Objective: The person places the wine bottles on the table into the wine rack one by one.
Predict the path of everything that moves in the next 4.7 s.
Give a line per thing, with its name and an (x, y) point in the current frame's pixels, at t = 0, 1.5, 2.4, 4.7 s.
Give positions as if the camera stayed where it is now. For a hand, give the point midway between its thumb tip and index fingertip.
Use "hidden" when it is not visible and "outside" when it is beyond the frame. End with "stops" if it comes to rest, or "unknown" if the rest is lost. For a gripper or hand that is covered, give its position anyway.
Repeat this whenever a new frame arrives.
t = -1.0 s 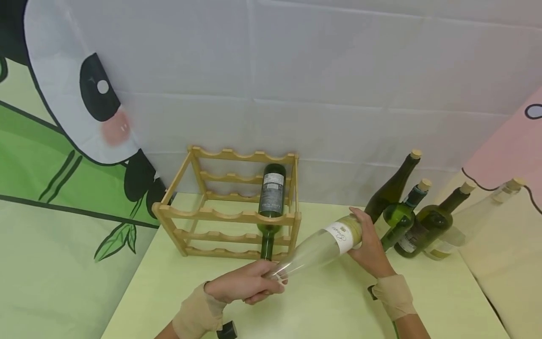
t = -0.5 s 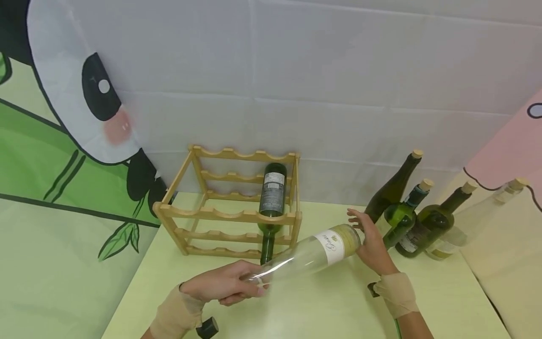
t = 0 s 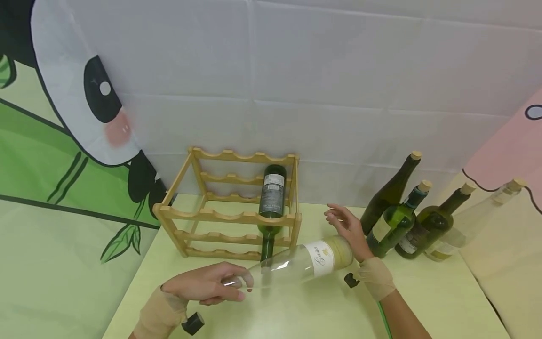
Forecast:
clear wine bottle with white and gold label: (290, 266) (256, 263) (232, 268) hidden
left hand: (241, 293) (205, 284) (178, 292) unknown
right hand: (321, 210) (290, 184) stops

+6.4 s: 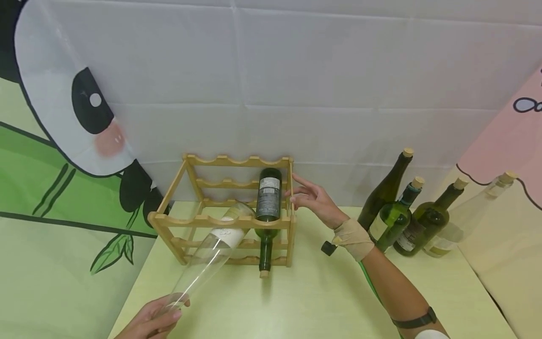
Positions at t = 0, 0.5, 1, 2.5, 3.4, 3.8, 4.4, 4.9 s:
clear wine bottle with white and gold label: (212, 253) (220, 245) (227, 237) (230, 222) (229, 218) (230, 216) (230, 214) (233, 212)
left hand: (178, 307) (193, 305) (206, 298) (226, 278) (229, 271) (230, 268) (229, 264) (226, 258)

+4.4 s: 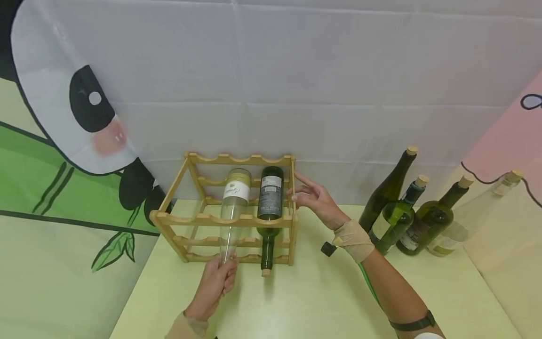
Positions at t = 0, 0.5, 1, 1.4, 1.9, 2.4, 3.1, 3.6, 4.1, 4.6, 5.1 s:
left hand: (231, 262) (228, 257) (231, 257) (230, 259) (230, 256) (230, 253) (208, 248) (203, 245) (266, 236) (324, 239) (340, 234)
right hand: (287, 184) (287, 184) (287, 184) (287, 184) (287, 184) (288, 184) (311, 193) (340, 220) (382, 232) (386, 231) (379, 229)

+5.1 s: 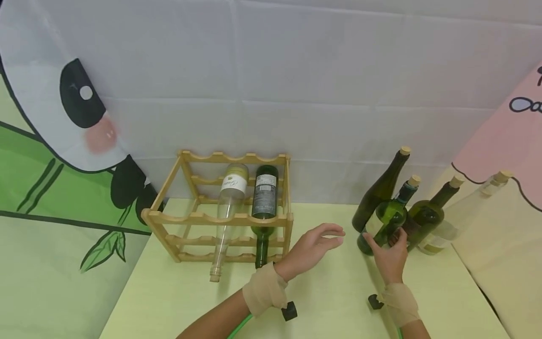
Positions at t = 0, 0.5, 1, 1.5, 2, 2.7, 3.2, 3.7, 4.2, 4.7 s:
green wine bottle with teal neck foil: (388, 217) (388, 217) (381, 221) (377, 227) (374, 234) (366, 243) (359, 248) (355, 252) (352, 255) (351, 257)
left hand: (334, 233) (337, 226) (338, 231) (335, 237) (337, 244) (341, 255) (341, 266) (335, 281) (332, 282) (323, 284)
right hand: (372, 228) (367, 229) (365, 231) (364, 236) (365, 236) (364, 237) (361, 239) (359, 240) stops

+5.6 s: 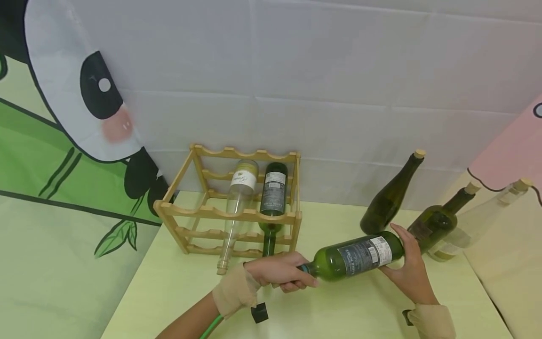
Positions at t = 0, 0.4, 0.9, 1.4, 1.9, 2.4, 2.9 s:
green wine bottle with teal neck foil: (346, 260) (335, 263) (319, 268) (302, 269) (283, 269) (269, 268) (256, 268)
left hand: (301, 283) (283, 283) (264, 286) (248, 289) (235, 291) (221, 291) (209, 289)
right hand: (376, 242) (378, 235) (363, 223) (345, 204) (322, 191) (303, 179) (290, 179)

